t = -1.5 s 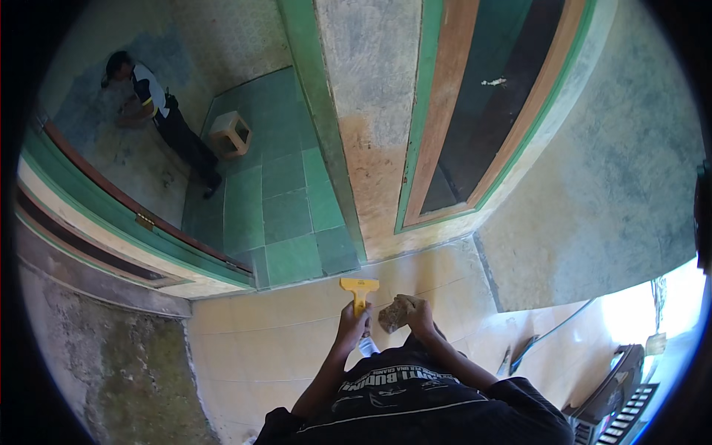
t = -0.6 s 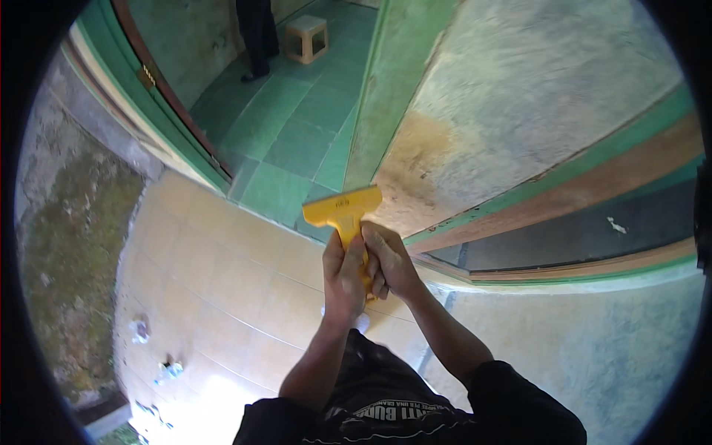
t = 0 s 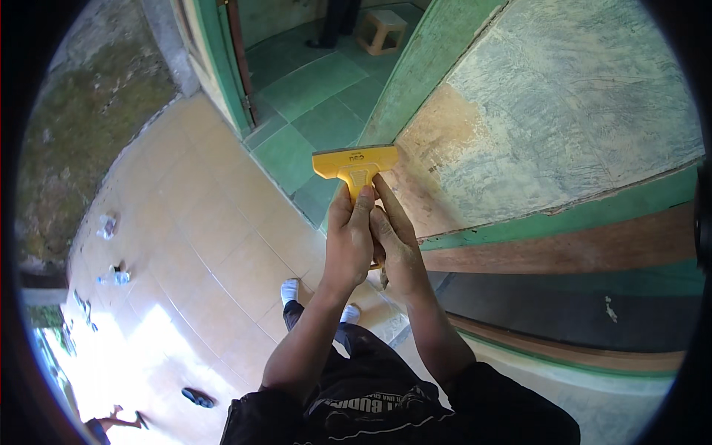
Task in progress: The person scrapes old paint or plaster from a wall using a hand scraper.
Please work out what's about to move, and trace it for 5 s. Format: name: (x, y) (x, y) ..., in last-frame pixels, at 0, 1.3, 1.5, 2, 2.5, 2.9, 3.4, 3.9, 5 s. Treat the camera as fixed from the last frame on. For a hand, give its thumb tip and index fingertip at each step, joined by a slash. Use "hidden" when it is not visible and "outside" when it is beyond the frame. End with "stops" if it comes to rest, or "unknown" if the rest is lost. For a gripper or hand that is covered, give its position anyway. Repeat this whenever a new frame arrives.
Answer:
yellow hand scraper: (357, 178) (364, 169) (365, 170) (377, 184) (386, 197) (395, 209) (410, 228) (425, 247) (327, 259)
crumpled brown sandpaper: (384, 277) (390, 273) (391, 277) (403, 289) (413, 300) (421, 308) (427, 324) (433, 339) (383, 342)
left hand: (363, 186)/(376, 188) (373, 179)/(380, 175) (375, 183)/(380, 176) (389, 196)/(393, 191) (397, 211)/(400, 203) (404, 224)/(406, 213) (421, 242)/(424, 232) (434, 262)/(437, 255) (336, 275)/(344, 263)
right hand: (375, 208)/(371, 180) (390, 198)/(376, 172) (393, 202)/(381, 174) (407, 218)/(395, 189) (417, 232)/(400, 203) (425, 245)/(409, 214) (438, 262)/(422, 232) (449, 282)/(438, 250) (356, 291)/(345, 272)

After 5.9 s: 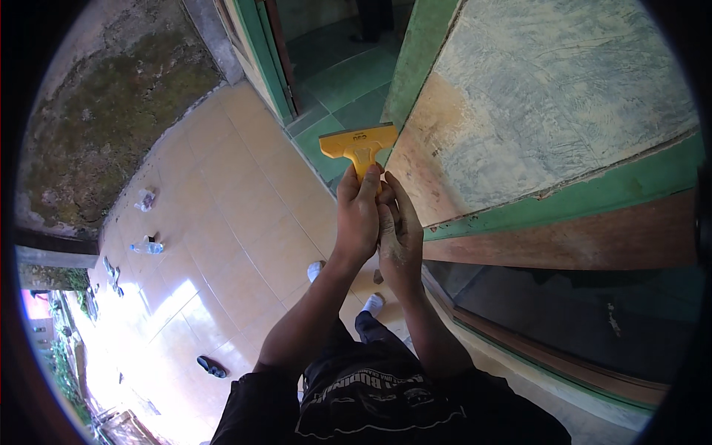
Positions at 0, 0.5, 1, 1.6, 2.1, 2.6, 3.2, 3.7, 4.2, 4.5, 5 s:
yellow hand scraper: (362, 154) (375, 155) (383, 164) (406, 203) (369, 168) (372, 152) (381, 162) (392, 179) (406, 201) (370, 160) (374, 154)
crumpled brown sandpaper: (378, 275) (381, 277) (387, 289) hidden hidden (396, 279) (399, 289) (408, 301) hidden hidden hidden
left hand: (374, 167)/(382, 169) (387, 169)/(396, 173) (395, 178)/(404, 184) (412, 220)/(417, 221) (380, 181)/(388, 187) (380, 164)/(387, 166) (391, 174)/(398, 181) (401, 195)/(408, 200) (408, 216)/(414, 220) (377, 172)/(387, 176) (382, 166)/(390, 171)
right hand: (386, 205)/(390, 178) (395, 211)/(402, 183) (399, 224)/(403, 196) (416, 260)/(418, 232) (388, 224)/(391, 191) (390, 209)/(395, 176) (396, 223)/(401, 189) (405, 242)/(412, 209) (408, 261)/(417, 228) (391, 219)/(398, 187) (392, 214)/(398, 187)

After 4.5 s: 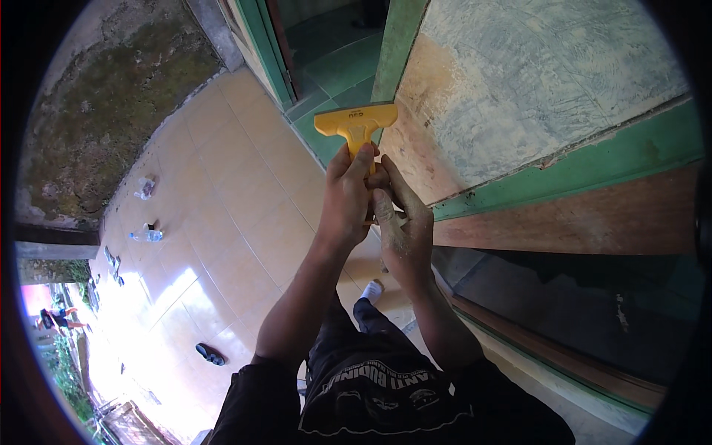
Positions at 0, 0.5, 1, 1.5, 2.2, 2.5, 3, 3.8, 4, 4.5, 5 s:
yellow hand scraper: (357, 132) (361, 126) (376, 144) (401, 175) (348, 209) (379, 158) (387, 145) (395, 142) stops
left hand: (365, 145)/(376, 149) (370, 138)/(379, 144) (386, 159)/(393, 164) (402, 192)/(407, 194) (346, 226)/(357, 231) (365, 160)/(379, 177) (377, 150)/(386, 165) (385, 151)/(390, 166) stops
right hand: (378, 193)/(387, 161) (379, 188)/(387, 160) (391, 210)/(401, 179) (408, 242)/(413, 212) (370, 211)/(363, 216) (396, 166)/(381, 166) (401, 157)/(393, 158) (405, 152)/(394, 158) (406, 152)/(397, 156) (404, 161)/(397, 162) (402, 158)/(395, 163)

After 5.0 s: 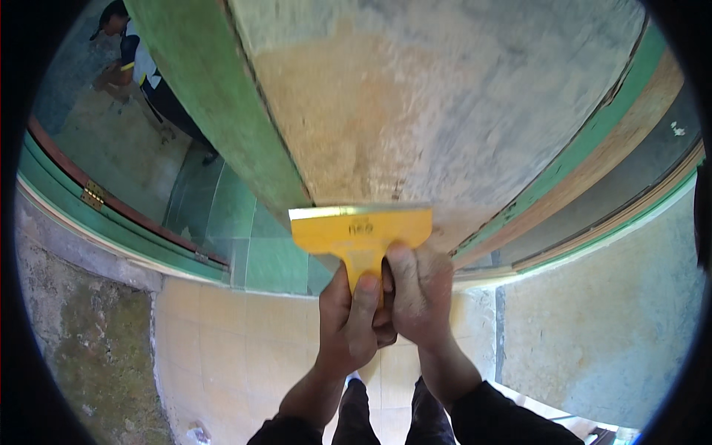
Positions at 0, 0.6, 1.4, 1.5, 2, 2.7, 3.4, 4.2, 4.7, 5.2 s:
yellow hand scraper: (362, 250) (354, 242) (347, 255) (345, 249) (344, 245) (341, 240) (340, 234) (344, 206) (341, 200) (343, 188)
left hand: (365, 276)/(386, 281) (360, 273)/(381, 276) (349, 276)/(373, 282) (347, 275)/(372, 281) (346, 274)/(370, 282) (346, 266)/(368, 280) (345, 262)/(373, 279) (351, 253)/(382, 271) (344, 248)/(379, 273) (350, 234)/(387, 265)
right hand: (383, 254)/(378, 264) (380, 247)/(371, 258) (373, 249)/(367, 258) (372, 250)/(366, 258) (370, 241)/(362, 262) (376, 230)/(364, 260) (379, 225)/(367, 259) (385, 203)/(372, 246) (386, 206)/(375, 245) (402, 180)/(377, 224)

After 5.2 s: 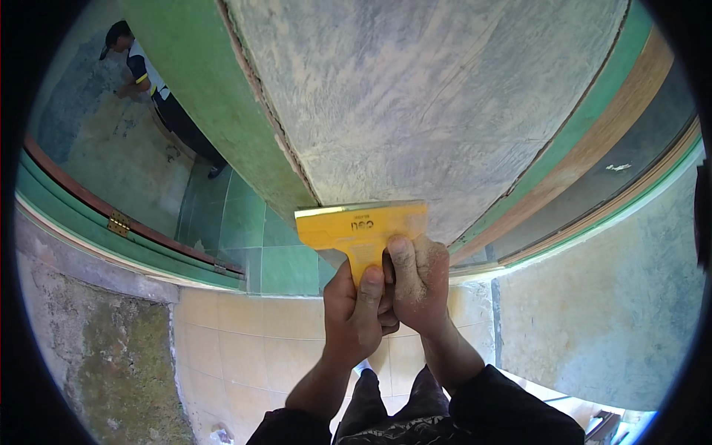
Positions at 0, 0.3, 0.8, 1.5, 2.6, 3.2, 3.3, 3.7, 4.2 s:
yellow hand scraper: (364, 245) (371, 248) (385, 234) (345, 347) (326, 325) (354, 268) stops
crumpled brown sandpaper: hidden hidden hidden (374, 331) hidden (406, 276) (404, 276) (401, 278) (376, 301)
left hand: (370, 269)/(387, 280) (375, 267)/(391, 281) (391, 257)/(404, 270) (347, 355)/(342, 350) (331, 340)/(353, 327) (354, 277)/(372, 279) (349, 272)/(369, 275) (353, 270)/(367, 274) (355, 267)/(368, 273)
right hand: (393, 241)/(381, 259) (395, 240)/(384, 259) (415, 232)/(401, 249) (378, 322)/(373, 300) (395, 349)/(390, 345) (383, 263)/(374, 269) (382, 261)/(375, 267) (379, 261)/(374, 266) (385, 259)/(377, 264)

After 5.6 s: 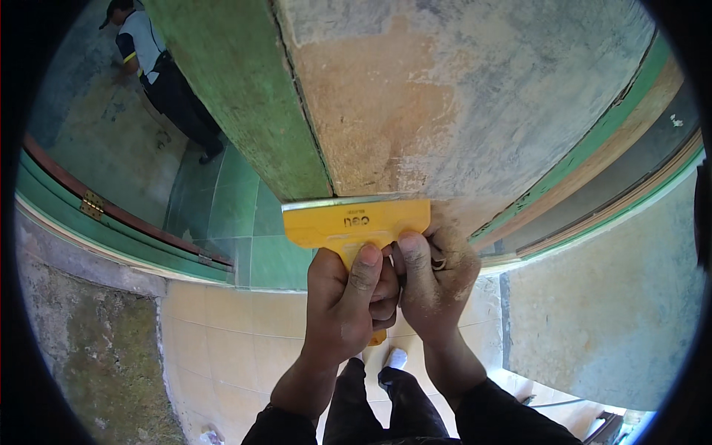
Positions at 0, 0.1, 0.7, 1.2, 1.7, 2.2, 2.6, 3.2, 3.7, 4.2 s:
yellow hand scraper: (357, 244) (359, 240) (355, 249) (344, 250) (347, 246) (349, 245) (357, 230) (350, 234) (360, 221) (356, 213)
crumpled brown sandpaper: (438, 263) (444, 264) (428, 271) (420, 274) (426, 267) (429, 266) (451, 259) (447, 257) hidden hidden
left hand: (368, 241)/(389, 253) (371, 242)/(391, 257) (374, 242)/(392, 254) (357, 238)/(375, 255) (362, 237)/(382, 260) (365, 234)/(383, 256) (372, 232)/(394, 248) (370, 222)/(392, 254) (383, 209)/(402, 241) (381, 207)/(390, 268)
right hand: (407, 229)/(399, 233) (410, 228)/(399, 231) (413, 231)/(400, 231) (396, 231)/(385, 242) (399, 232)/(390, 240) (408, 230)/(398, 235) (417, 223)/(405, 228) (421, 213)/(406, 228) (427, 200)/(411, 214) (424, 199)/(410, 200)

